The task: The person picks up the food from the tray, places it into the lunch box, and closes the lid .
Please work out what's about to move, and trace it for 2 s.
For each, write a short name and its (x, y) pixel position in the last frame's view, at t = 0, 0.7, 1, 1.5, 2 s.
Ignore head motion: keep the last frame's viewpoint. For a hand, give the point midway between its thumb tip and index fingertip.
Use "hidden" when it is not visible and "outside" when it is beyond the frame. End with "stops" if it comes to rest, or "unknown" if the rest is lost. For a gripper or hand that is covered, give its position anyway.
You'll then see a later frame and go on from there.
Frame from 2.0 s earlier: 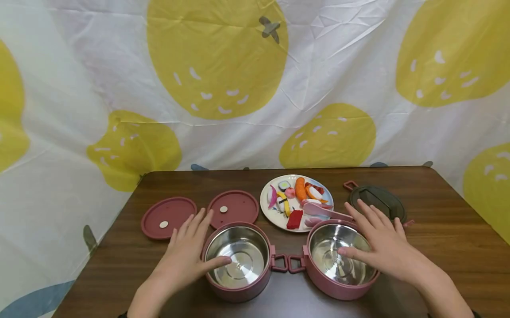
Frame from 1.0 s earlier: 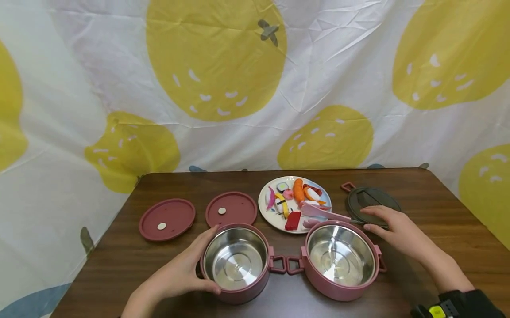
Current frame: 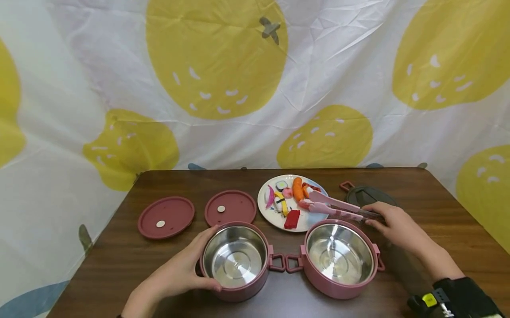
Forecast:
pink kitchen tongs: (344, 210) (341, 206) (340, 205) (334, 196) (298, 202)
pinkish-red shrimp sushi: (313, 217) (313, 217) (309, 201) (295, 181) (254, 187)
right hand: (352, 213) (352, 206) (352, 205) (348, 197) (318, 196)

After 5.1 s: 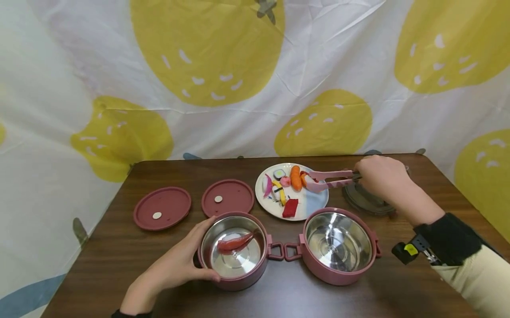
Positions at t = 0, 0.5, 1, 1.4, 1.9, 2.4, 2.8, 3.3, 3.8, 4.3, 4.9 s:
pink kitchen tongs: (339, 178) (341, 183) (342, 184) (344, 179) (296, 202) (262, 235) (256, 246) (254, 249) (264, 238) (294, 206) (316, 190)
orange salmon sushi: (308, 181) (310, 181) (312, 183) (308, 175) (253, 203) (225, 245) (223, 260) (222, 264) (229, 263) stops
right hand: (346, 176) (347, 187) (350, 186) (353, 181) (317, 198) (284, 222) (277, 227) (274, 231) (284, 227) (309, 202) (328, 180)

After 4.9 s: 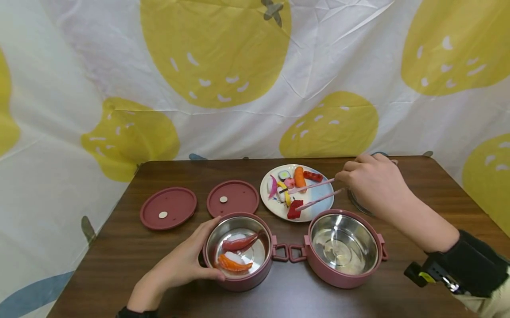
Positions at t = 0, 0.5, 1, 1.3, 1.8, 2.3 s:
pink kitchen tongs: (321, 192) (318, 192) (314, 194) (311, 192) (308, 193) (302, 188)
red tuna slice: (295, 209) (295, 209) (294, 210) (293, 208) (291, 208) (278, 208)
right hand: (333, 182) (322, 175) (317, 175) (313, 174) (313, 176) (310, 171)

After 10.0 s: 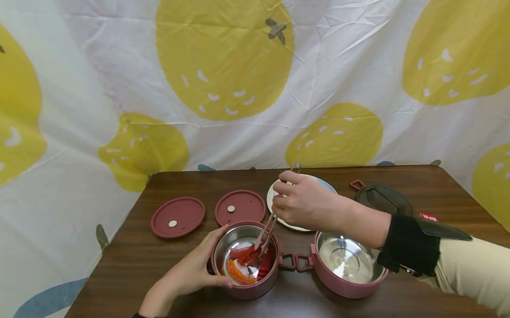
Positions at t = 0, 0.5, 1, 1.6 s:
pink kitchen tongs: (269, 228) (269, 228) (269, 231) (277, 220)
right hand: (274, 200) (270, 204) (269, 209) (286, 197)

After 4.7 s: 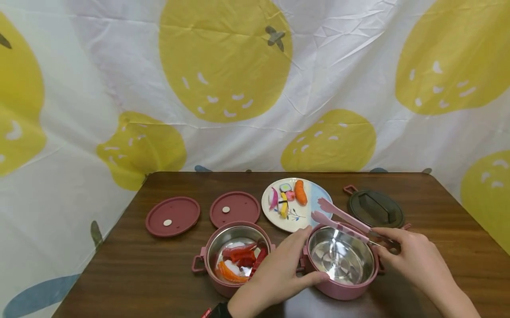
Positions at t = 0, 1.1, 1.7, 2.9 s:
pink kitchen tongs: (354, 226) (358, 221) (344, 183) (315, 187)
right hand: (359, 235) (359, 227) (337, 182) (310, 188)

